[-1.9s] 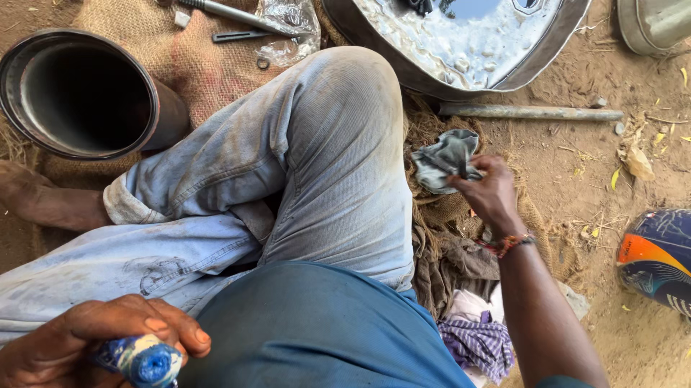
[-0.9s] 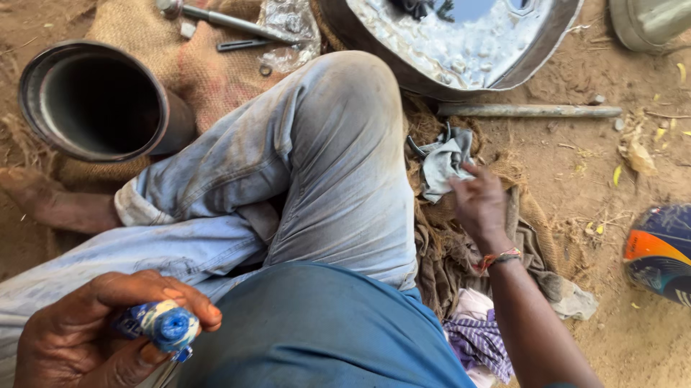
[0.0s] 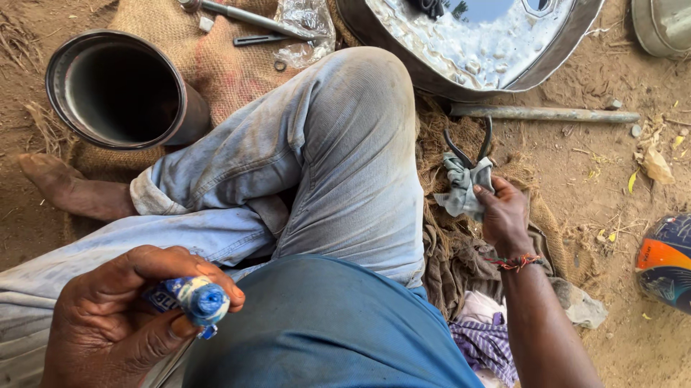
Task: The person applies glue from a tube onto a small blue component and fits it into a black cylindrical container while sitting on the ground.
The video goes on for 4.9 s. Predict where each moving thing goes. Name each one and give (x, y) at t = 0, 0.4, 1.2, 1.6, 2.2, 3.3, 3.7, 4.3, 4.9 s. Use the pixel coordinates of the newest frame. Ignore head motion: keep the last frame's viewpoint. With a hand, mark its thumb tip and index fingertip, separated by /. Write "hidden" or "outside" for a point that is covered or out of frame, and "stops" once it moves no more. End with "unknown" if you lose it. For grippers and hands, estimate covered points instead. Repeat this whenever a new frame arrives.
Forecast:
blue glue tube: (190, 299) (196, 296) (200, 259) (192, 242) (219, 247) (266, 273) (268, 286) (243, 302) (232, 310)
black-handled pliers: (471, 162) (461, 177) (452, 183) (557, 165) (546, 151) (380, 232) (367, 238) (322, 238) (293, 232)
grey-green rag: (464, 189) (470, 207) (491, 266) stops
left hand: (195, 324)/(199, 280) (202, 319)/(206, 281) (211, 273)/(213, 238) (196, 258)/(200, 227) (226, 264)/(229, 233) (279, 290)/(293, 251) (284, 295)/(292, 264) (271, 304)/(265, 273) (252, 310)/(224, 294)
right hand: (477, 183)/(476, 176) (477, 188)/(483, 192) (446, 195)/(458, 180) (548, 167)/(548, 164) (539, 142)/(536, 148) (359, 261)/(349, 236) (346, 263)/(342, 247) (313, 260)/(305, 248) (285, 252)/(288, 242)

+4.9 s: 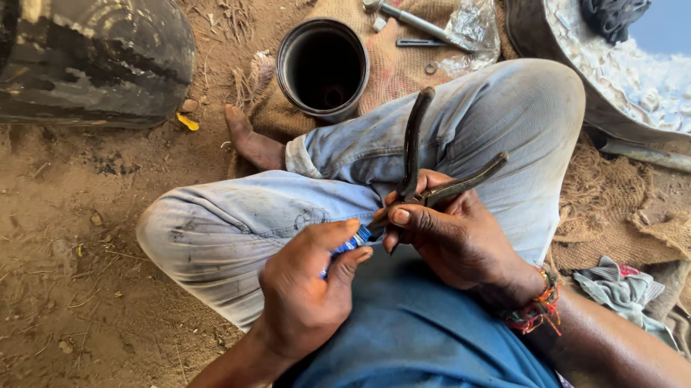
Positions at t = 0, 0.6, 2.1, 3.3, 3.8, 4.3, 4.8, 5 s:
blue glue tube: (350, 244) (346, 245) (334, 212) (323, 230) (340, 196) (375, 193) (366, 195) (368, 200)
black-handled pliers: (412, 198) (400, 199) (391, 155) (588, 100) (607, 221) (585, 234) stops
left hand: (364, 251)/(348, 228) (357, 256)/(342, 236) (347, 231)/(328, 198) (300, 216)/(339, 215) (349, 208)/(348, 179) (377, 211)/(375, 176) (363, 211)/(363, 201) (365, 207)/(363, 202)
right hand: (405, 211)/(407, 204) (385, 215)/(393, 210) (378, 173)/(379, 167) (596, 116)/(575, 111) (593, 218)/(592, 236) (404, 223)/(393, 195) (377, 208)/(367, 195) (374, 205)/(368, 199)

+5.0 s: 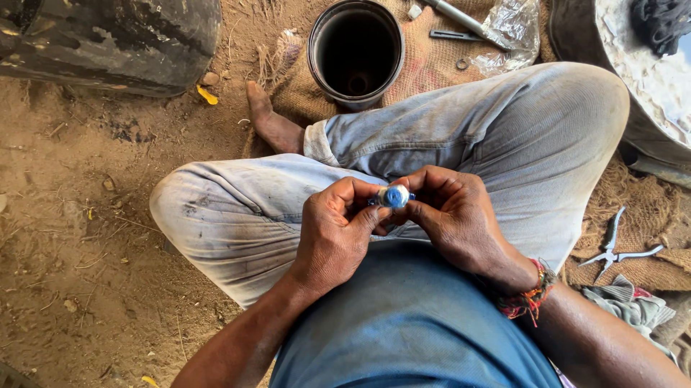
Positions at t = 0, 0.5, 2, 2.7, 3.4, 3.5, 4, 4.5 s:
blue glue tube: (393, 197) (395, 191) (390, 192) (390, 198) (382, 190) (378, 184) (385, 192) (403, 198)
black-handled pliers: (609, 255) (609, 255) (609, 255) (609, 255) (609, 255) (605, 250) (594, 235) (606, 226)
left hand: (389, 204)/(387, 199) (390, 204)/(381, 195) (386, 203)/(379, 198) (383, 206)/(380, 195) (373, 194)/(379, 170) (375, 192)/(376, 179) (386, 206)/(395, 177) (410, 212)/(417, 187)
right hand: (398, 203)/(392, 196) (402, 202)/(401, 195) (394, 200)/(394, 189) (393, 200)/(394, 193) (474, 207)/(474, 177) (600, 200)/(598, 180) (594, 241)/(607, 240) (600, 242)/(611, 234)

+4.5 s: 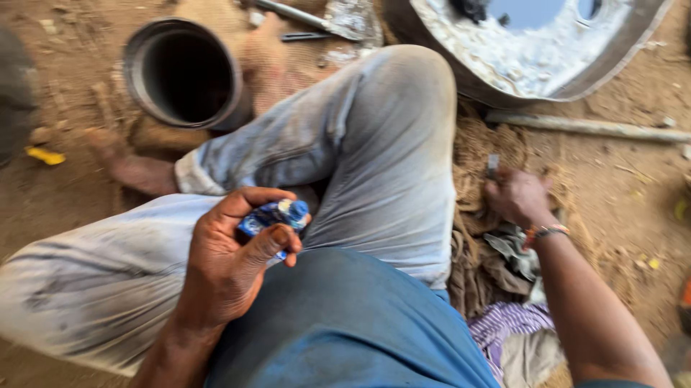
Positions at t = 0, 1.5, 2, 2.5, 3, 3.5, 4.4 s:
blue glue tube: (273, 219) (241, 251) (243, 274) (263, 252) (259, 226) (288, 250) (268, 256)
black-handled pliers: (493, 172) (347, 221) (334, 225) (339, 195) (350, 183) (337, 209) (307, 229)
left hand: (282, 231)/(288, 202) (255, 258)/(272, 234) (272, 281)/(265, 250) (287, 253)/(274, 221) (275, 229)/(289, 213) (286, 260)/(275, 231) (267, 268)/(263, 238)
right hand: (492, 188)/(499, 179) (323, 242)/(337, 224) (333, 246)/(328, 210) (332, 216)/(327, 160) (351, 205)/(357, 120) (335, 238)/(357, 190) (319, 242)/(327, 227)

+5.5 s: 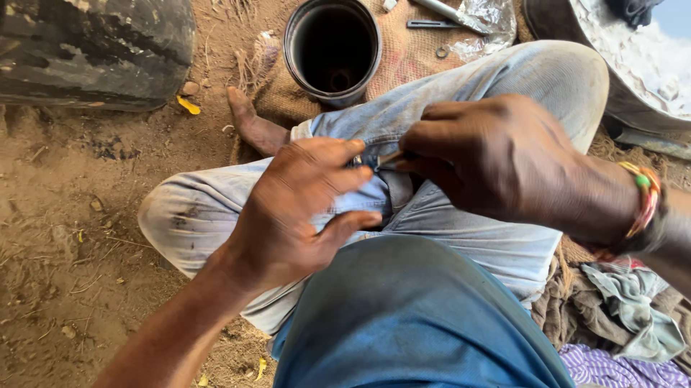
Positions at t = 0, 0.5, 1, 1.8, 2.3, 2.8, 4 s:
blue glue tube: (360, 163) (369, 172) (337, 175) (346, 192) (353, 194) (361, 196) (381, 185)
black-handled pliers: (397, 161) (409, 174) (415, 154) (417, 159) (430, 196) (460, 166) (625, 216)
left hand: (370, 219)/(362, 170) (354, 169)/(358, 146) (372, 189)/(378, 167) (370, 192)/(374, 175) (378, 189)/(388, 167) (375, 199)/(375, 167) (396, 205)/(378, 173)
right hand: (413, 171)/(415, 156) (391, 178)/(406, 180) (428, 165)/(403, 142) (430, 166)/(413, 148) (417, 182)/(450, 201) (476, 178)/(470, 153) (581, 181)/(597, 161)

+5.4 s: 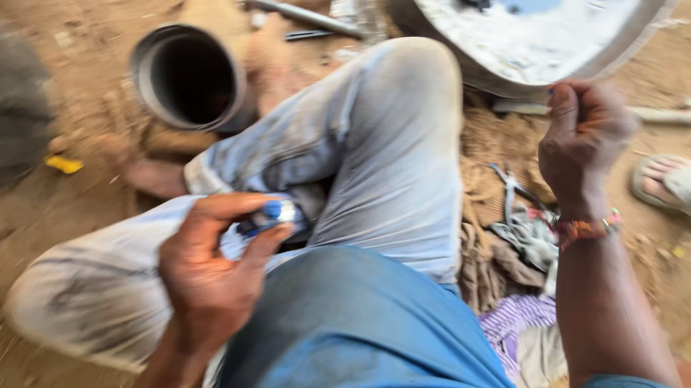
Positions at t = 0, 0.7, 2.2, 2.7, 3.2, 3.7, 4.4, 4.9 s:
blue glue tube: (270, 217) (248, 205) (263, 200) (252, 206) (250, 209) (252, 222) (255, 227) (257, 225)
left hand: (287, 227)/(263, 203) (252, 226)/(220, 192) (266, 228)/(257, 224) (259, 221)/(252, 209) (264, 223)/(253, 213) (262, 229)/(257, 218) (269, 234)/(263, 227) (270, 234)/(260, 227)
right hand: (565, 96)/(557, 104) (562, 192)/(579, 197) (286, 220)/(279, 214) (276, 218)/(275, 210) (278, 215)/(272, 208) (288, 221)/(268, 194) (285, 224)/(267, 203) (286, 224)/(269, 202)

